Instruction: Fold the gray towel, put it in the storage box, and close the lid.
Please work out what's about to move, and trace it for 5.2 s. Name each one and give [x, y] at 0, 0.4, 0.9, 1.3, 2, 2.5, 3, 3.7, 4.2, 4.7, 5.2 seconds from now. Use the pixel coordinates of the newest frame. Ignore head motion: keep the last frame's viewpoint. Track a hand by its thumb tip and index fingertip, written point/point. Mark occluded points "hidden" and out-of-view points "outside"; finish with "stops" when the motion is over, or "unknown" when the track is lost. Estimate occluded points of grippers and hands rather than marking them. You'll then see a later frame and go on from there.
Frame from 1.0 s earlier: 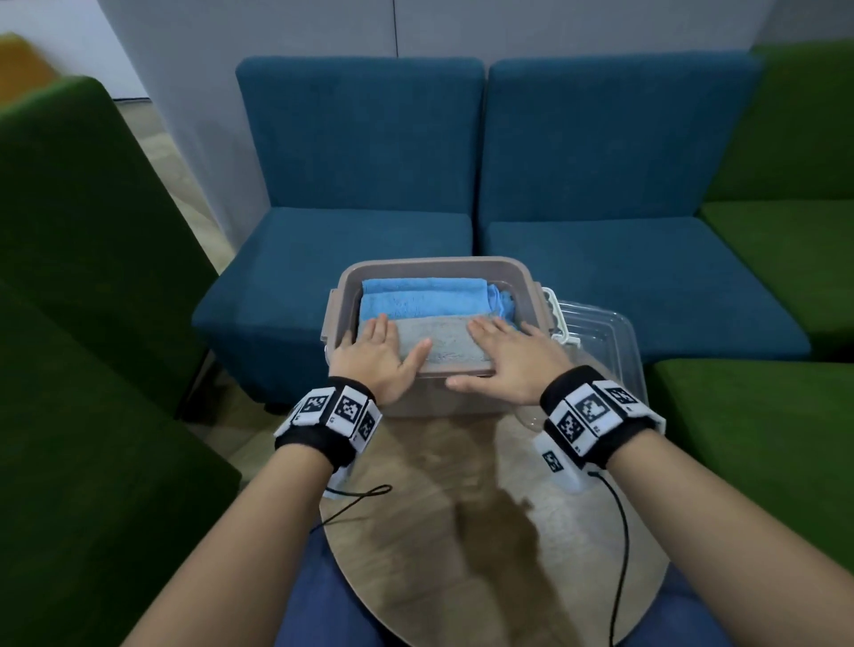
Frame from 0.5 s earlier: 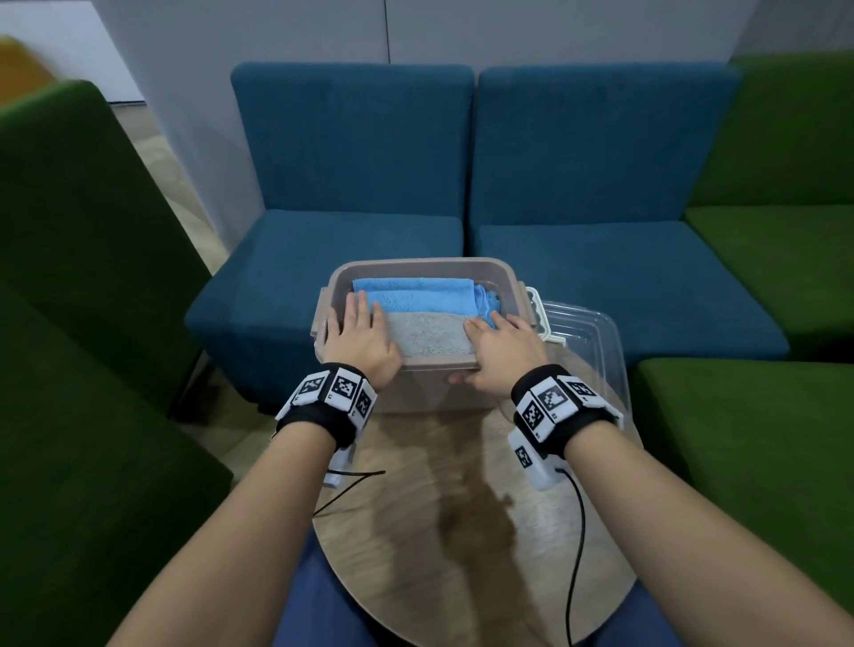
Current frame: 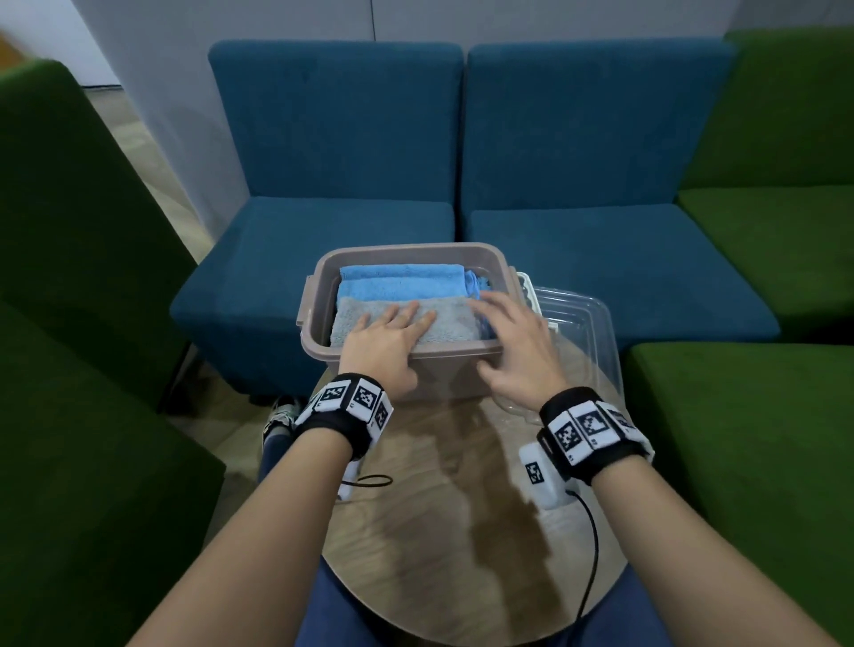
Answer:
folded gray towel: [407, 321] [405, 322] [403, 330] [403, 350] [414, 360] stops
clear plastic lid with white handle: [571, 344] [558, 350] [581, 367] [516, 222] [424, 307] [419, 312] [424, 318] [425, 321] [447, 328] stops
taupe plastic storage box: [412, 321] [412, 321] [412, 321] [412, 321] [412, 321] [418, 338] [422, 341] [424, 343] [446, 354] stops
left hand: [404, 368]/[434, 305] [404, 364]/[435, 305] [388, 354]/[437, 313] [400, 377]/[443, 323] [322, 294]/[311, 300] [324, 315]/[301, 305] [330, 298]/[316, 317] [330, 302]/[317, 323] [351, 306]/[332, 323] [348, 305]/[316, 320] [353, 302]/[337, 315]
right hand: [481, 362]/[472, 302] [505, 427]/[532, 372] [532, 402]/[565, 379] [549, 348]/[537, 281] [540, 330]/[476, 319] [518, 301]/[523, 288] [514, 290]/[532, 306] [522, 290]/[542, 305] [545, 295]/[566, 305] [543, 297]/[558, 302] [538, 297]/[546, 295]

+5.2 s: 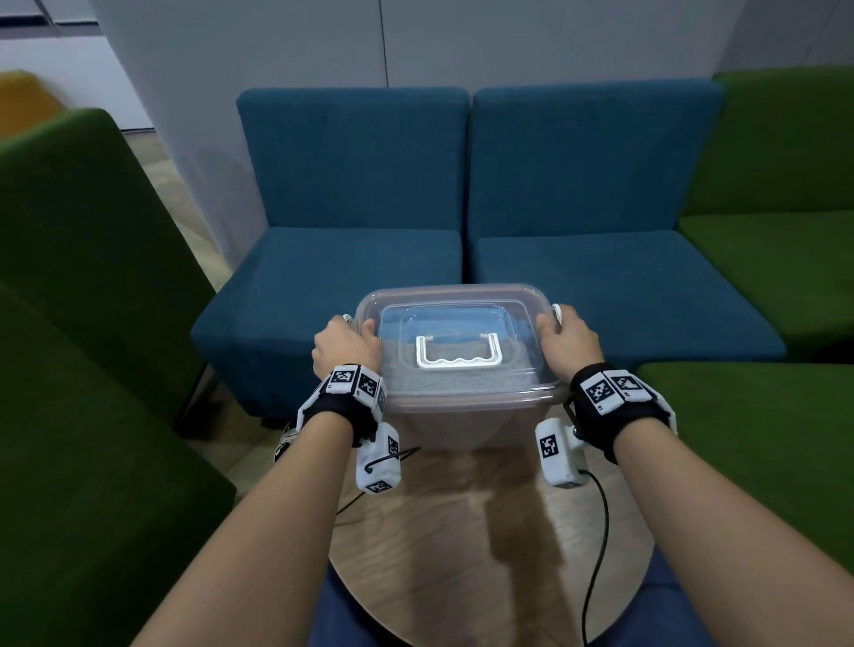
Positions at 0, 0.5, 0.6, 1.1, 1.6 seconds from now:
clear plastic lid with white handle: [458, 344] [459, 344] [459, 344] [464, 327] [465, 316]
taupe plastic storage box: [458, 368] [459, 368] [459, 368] [464, 350] [465, 341]
left hand: [368, 321]/[352, 334] [367, 321]/[360, 335] [366, 320]/[360, 333] [376, 316]/[364, 304] [378, 302]/[362, 291]
right hand: [543, 316]/[550, 315] [544, 315]/[553, 314] [544, 316]/[552, 315] [554, 313]/[563, 299] [552, 300]/[564, 286]

